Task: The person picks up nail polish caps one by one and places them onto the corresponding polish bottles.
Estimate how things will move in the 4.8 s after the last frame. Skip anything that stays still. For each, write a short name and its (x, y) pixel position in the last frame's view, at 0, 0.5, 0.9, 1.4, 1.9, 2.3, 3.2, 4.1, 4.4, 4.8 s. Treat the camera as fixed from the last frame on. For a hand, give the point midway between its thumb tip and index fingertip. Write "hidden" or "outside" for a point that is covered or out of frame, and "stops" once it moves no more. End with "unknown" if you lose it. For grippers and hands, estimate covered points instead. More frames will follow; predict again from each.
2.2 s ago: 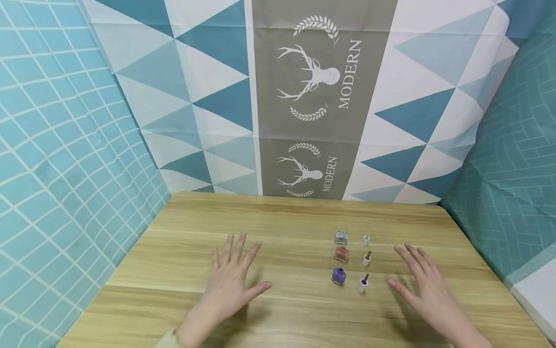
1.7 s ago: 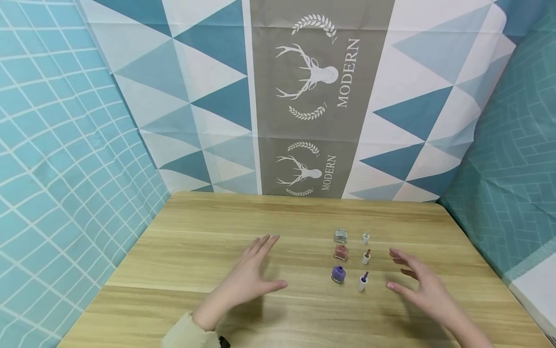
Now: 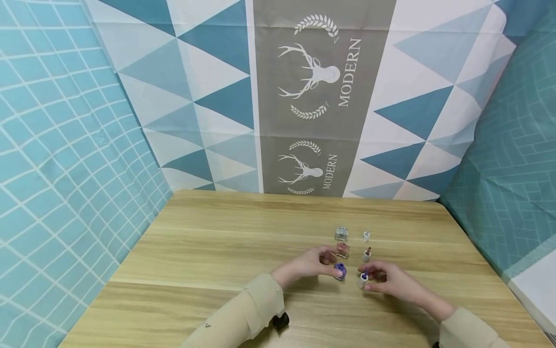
purple nail polish bottle: (340, 273) (340, 272) (340, 272) (339, 272) (335, 271) (331, 270) (312, 258) (306, 250) (307, 249) (309, 247)
white polish cap with purple brush: (364, 281) (363, 280) (363, 280) (362, 280) (364, 278) (364, 275) (365, 260) (369, 240) (364, 237) (357, 228)
left hand: (337, 266) (338, 275) (339, 277) (338, 276) (334, 276) (329, 275) (310, 264) (305, 255) (306, 253) (308, 251)
right hand: (359, 281) (358, 284) (356, 285) (357, 286) (358, 284) (359, 281) (360, 266) (363, 248) (358, 241) (355, 231)

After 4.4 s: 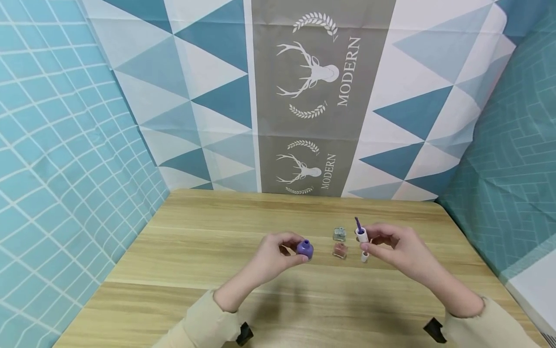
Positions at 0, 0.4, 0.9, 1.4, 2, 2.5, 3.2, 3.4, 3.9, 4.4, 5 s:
purple nail polish bottle: (305, 250) (307, 248) (309, 251) (311, 254) (310, 253) (311, 253) (311, 255) (311, 256) (312, 257) stops
white polish cap with purple brush: (362, 238) (355, 229) (346, 233) (343, 236) (345, 238) (344, 239) (341, 242) (340, 242) (337, 243) (334, 243) (329, 243)
left hand: (303, 254) (305, 252) (308, 254) (309, 258) (308, 257) (309, 257) (309, 260) (310, 260) (312, 262) stops
right hand: (357, 242) (353, 232) (344, 235) (339, 240) (339, 241) (340, 242) (335, 246) (333, 246) (331, 247) (328, 246) (324, 245)

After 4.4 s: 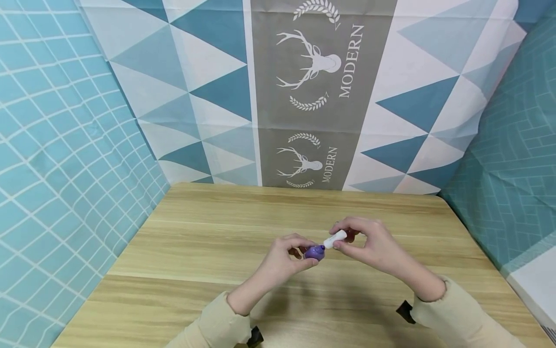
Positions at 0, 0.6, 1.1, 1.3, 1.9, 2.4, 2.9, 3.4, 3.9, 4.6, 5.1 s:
white polish cap with purple brush: (334, 239) (329, 238) (325, 234) stops
right hand: (329, 242) (325, 241) (321, 237) (319, 235) (317, 232) stops

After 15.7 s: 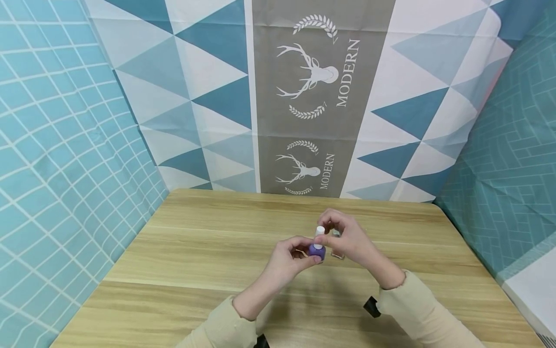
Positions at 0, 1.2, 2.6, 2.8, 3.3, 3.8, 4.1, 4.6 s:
purple nail polish bottle: (317, 252) (316, 252) (317, 249) (312, 244) (287, 229) (268, 219) (260, 216) (256, 216)
white polish cap with purple brush: (320, 237) (319, 237) (319, 234) (314, 230) (286, 219) (267, 209) (259, 206) (256, 207)
left hand: (315, 253) (314, 253) (316, 251) (311, 246) (285, 231) (265, 219) (257, 216) (253, 216)
right hand: (311, 237) (311, 236) (312, 234) (315, 229) (351, 225) (365, 239) (366, 246) (360, 253)

